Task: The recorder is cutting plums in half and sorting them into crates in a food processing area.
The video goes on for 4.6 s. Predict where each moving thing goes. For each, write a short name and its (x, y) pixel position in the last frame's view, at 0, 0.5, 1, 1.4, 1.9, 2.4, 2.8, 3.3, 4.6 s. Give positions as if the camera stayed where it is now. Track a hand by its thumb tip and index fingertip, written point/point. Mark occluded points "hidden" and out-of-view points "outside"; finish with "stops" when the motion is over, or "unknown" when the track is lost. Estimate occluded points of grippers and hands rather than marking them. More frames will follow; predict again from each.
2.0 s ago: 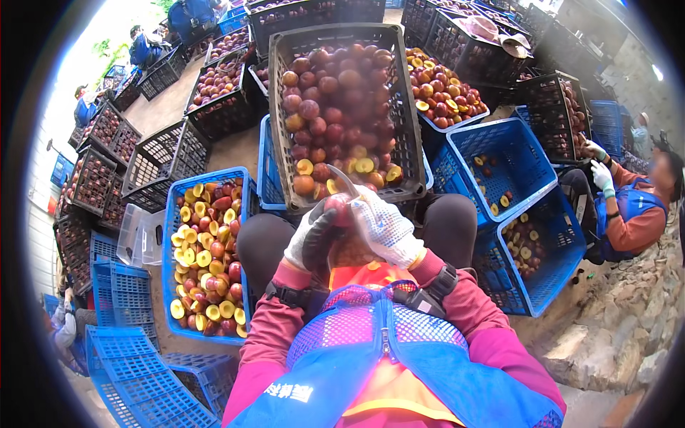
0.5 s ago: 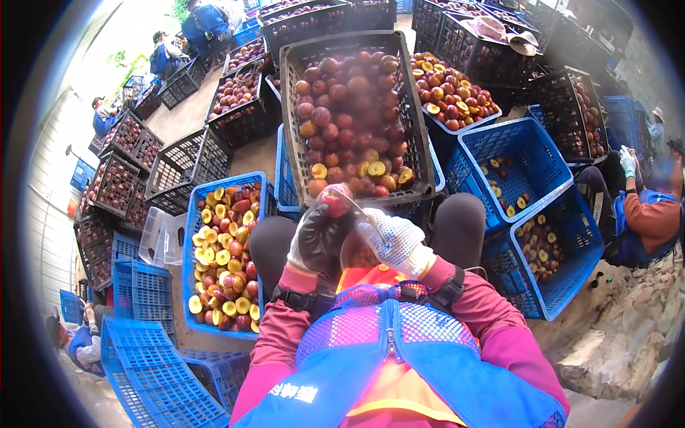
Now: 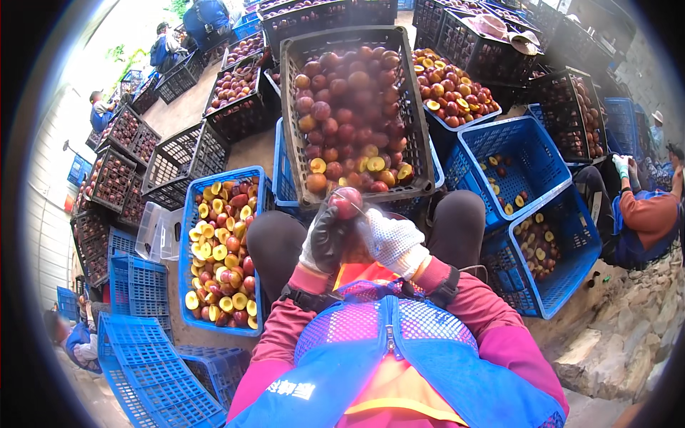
red-handled curved knife: (360, 211) (354, 222) (352, 227) (362, 228) (357, 197) (348, 193) (334, 187) hidden (417, 150)
red-orange plum: (346, 203) (341, 206) (334, 211) (314, 208) (347, 216) (335, 218) (334, 211) (335, 216) hidden
left hand: (332, 207)/(343, 194) (323, 201)/(341, 201) (314, 198)/(334, 214) (299, 197)/(315, 205) (336, 208)/(343, 200) (338, 211)/(345, 209) (350, 222)/(350, 208) (356, 233)/(353, 207) (369, 134)/(362, 119)
right hand: (365, 229)/(366, 222) (359, 239)/(368, 240) (364, 240)/(365, 232) (371, 236)/(371, 219) (346, 213)/(343, 218) (327, 213)/(343, 207) (324, 211)/(340, 204) (331, 223)/(335, 199) (418, 160)/(419, 152)

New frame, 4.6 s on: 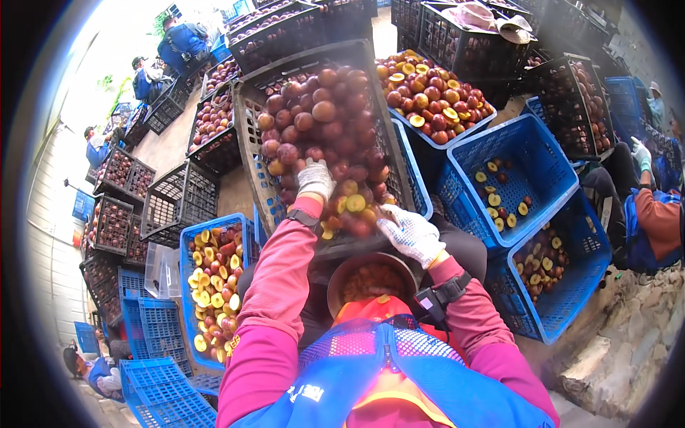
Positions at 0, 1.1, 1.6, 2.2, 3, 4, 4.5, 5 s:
red-handled curved knife: (379, 211) hidden hidden hidden hidden (296, 294) (282, 292) (283, 286)
dark red plum: hidden (307, 307) (320, 313) (251, 274) (265, 280) (303, 303) (267, 306) (275, 308)
left hand: (332, 182)/(324, 165) (290, 302)/(315, 292) (310, 306)/(323, 303) (239, 281)/(249, 269) (253, 283)/(265, 274) (295, 293)/(299, 281) (255, 309)/(272, 291) (275, 317)/(282, 293)
right hand: (380, 224)/(382, 211) (323, 292)/(322, 295) (357, 315)/(357, 304) (359, 298)/(364, 293) (351, 295)/(348, 293) (287, 305)/(298, 289) (288, 315)/(284, 296) (288, 303)/(289, 284)

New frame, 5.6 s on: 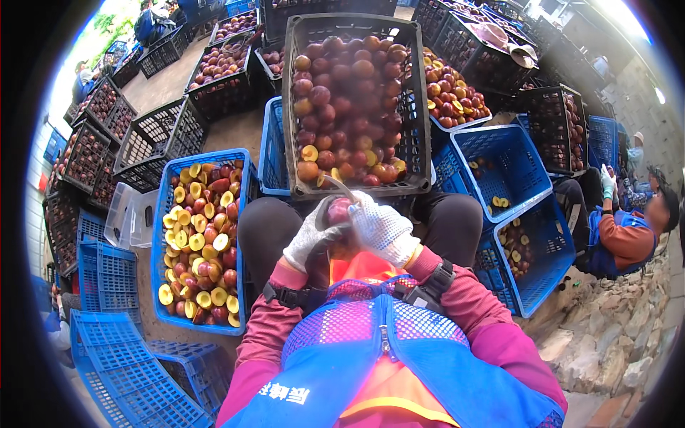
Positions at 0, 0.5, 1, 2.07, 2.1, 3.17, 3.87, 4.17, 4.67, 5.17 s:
red-handled curved knife: (349, 194) (352, 205) (365, 201) (353, 216) (355, 215) (400, 183) (379, 182) (371, 192) (342, 221) (339, 214)
dark red plum: (339, 212) (342, 214) (343, 193) (336, 195) (337, 195) (328, 183) (363, 204) hidden hidden hidden
left hand: (349, 221)/(349, 200) (351, 223)/(337, 196) (337, 201)/(340, 174) (325, 186)/(339, 191) (325, 188)/(340, 194) (311, 177)/(332, 199) (348, 197)/(364, 192) (353, 202)/(370, 201) (394, 254)/(408, 220) (387, 225)/(390, 206)
right hand: (352, 212)/(353, 204) (370, 222)/(367, 209) (372, 225)/(371, 210) (359, 231)/(367, 229) (361, 233)/(368, 230) (399, 207)/(405, 189) (368, 200)/(372, 201) (353, 209)/(365, 205) (356, 221)/(371, 215) (360, 220)/(371, 211)

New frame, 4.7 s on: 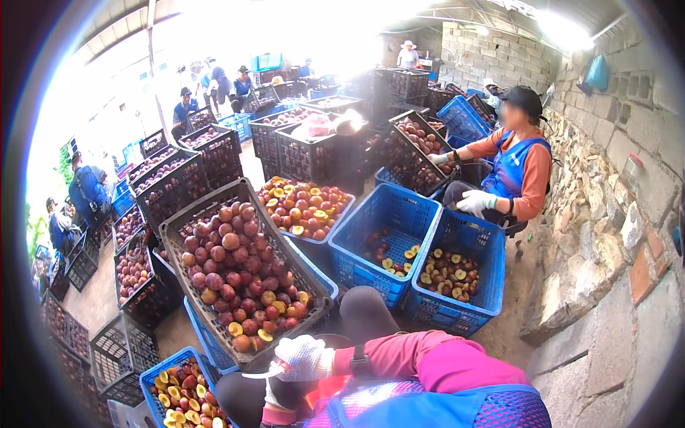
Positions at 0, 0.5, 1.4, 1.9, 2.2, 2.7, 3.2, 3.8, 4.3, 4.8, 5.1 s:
red-handled curved knife: (268, 373) (261, 371) (261, 337) (268, 359) (274, 378) (277, 290) (308, 251) (295, 266) (306, 280) (306, 278) (311, 274)
left hand: (317, 373)/(309, 347) (299, 359)/(296, 343) (254, 349)/(262, 350) (266, 355)/(280, 353) (292, 369)/(288, 357) (253, 369)/(244, 358) (182, 353)/(173, 358) (211, 328)/(210, 337) (216, 319)/(214, 327) (213, 315)/(204, 319) (206, 216)/(212, 220)
right hand: (275, 369)/(284, 359) (274, 368)/(281, 358) (263, 354)/(264, 353) (269, 368)/(272, 359) (272, 377)/(266, 362) (276, 306)/(283, 311) (303, 260)/(310, 263) (294, 279)/(300, 278) (306, 290)/(314, 287) (303, 283)/(312, 284) (306, 280)/(315, 281)

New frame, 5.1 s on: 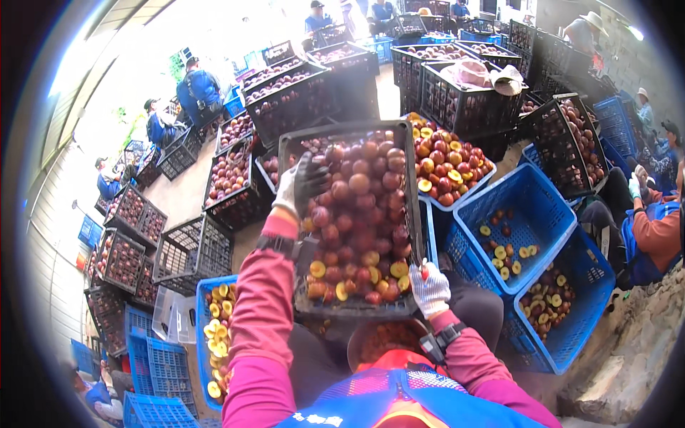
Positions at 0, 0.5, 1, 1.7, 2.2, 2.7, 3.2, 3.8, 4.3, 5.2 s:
red-handled curved knife: (421, 263) (424, 261) (426, 262) (425, 257) (449, 265) (420, 316) (375, 326) (330, 343) (321, 344) (349, 333)
purple-red plum: hidden hidden hidden hidden (349, 284) (348, 280) (314, 334) (290, 358) (311, 359) (330, 351)
black crate of plums: (351, 218) (348, 217) (348, 218) (354, 218) (358, 219) (365, 222) stops
left hand: (309, 158)/(318, 163) (336, 116)/(343, 117) (352, 139)/(345, 127) (364, 133)/(359, 135) (362, 265)/(356, 262) (359, 301)/(340, 286) (296, 320)/(316, 318) (277, 349)/(294, 346) (307, 354)/(323, 346) (334, 351)/(342, 345)
right hand: (412, 268)/(422, 271) (414, 262)/(422, 266) (416, 266)/(423, 268) (422, 263)/(429, 265) (436, 268)/(444, 269) (411, 333)/(419, 328) (376, 343)/(382, 329) (343, 354)/(339, 341) (330, 356)/(324, 347) (346, 348)/(349, 340)

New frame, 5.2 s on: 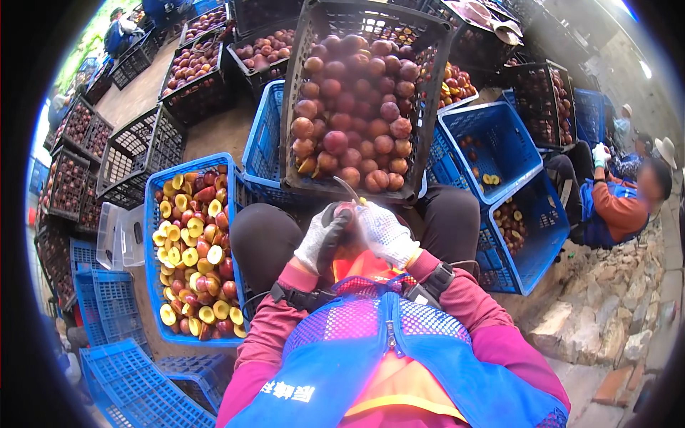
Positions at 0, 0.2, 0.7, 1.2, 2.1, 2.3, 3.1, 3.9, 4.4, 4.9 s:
red-handled curved knife: (356, 199) (358, 207) (366, 212) (371, 221) (365, 207) hidden hidden (388, 196) (383, 191) hidden
purple-red plum: (345, 214) (343, 206) (342, 201) (356, 212) (363, 198) (357, 204) (357, 211) (377, 211) (373, 209) (374, 230)
left hand: (349, 214)/(352, 211) (352, 214)/(335, 191) (319, 199)/(338, 189) (333, 208)/(352, 199) (357, 195)/(355, 196) (340, 191)/(352, 212) (352, 199)/(354, 211) (372, 211)/(370, 208) (366, 202)/(367, 207) (380, 239)/(385, 226)
right hand: (354, 217)/(354, 210) (366, 220)/(368, 209) (376, 233)/(373, 221) (377, 239)/(376, 231) (372, 227)/(374, 225) (370, 236)/(375, 229) (387, 241)/(384, 218) (380, 212)/(377, 217) (372, 209)/(374, 213) (364, 230)/(374, 221)

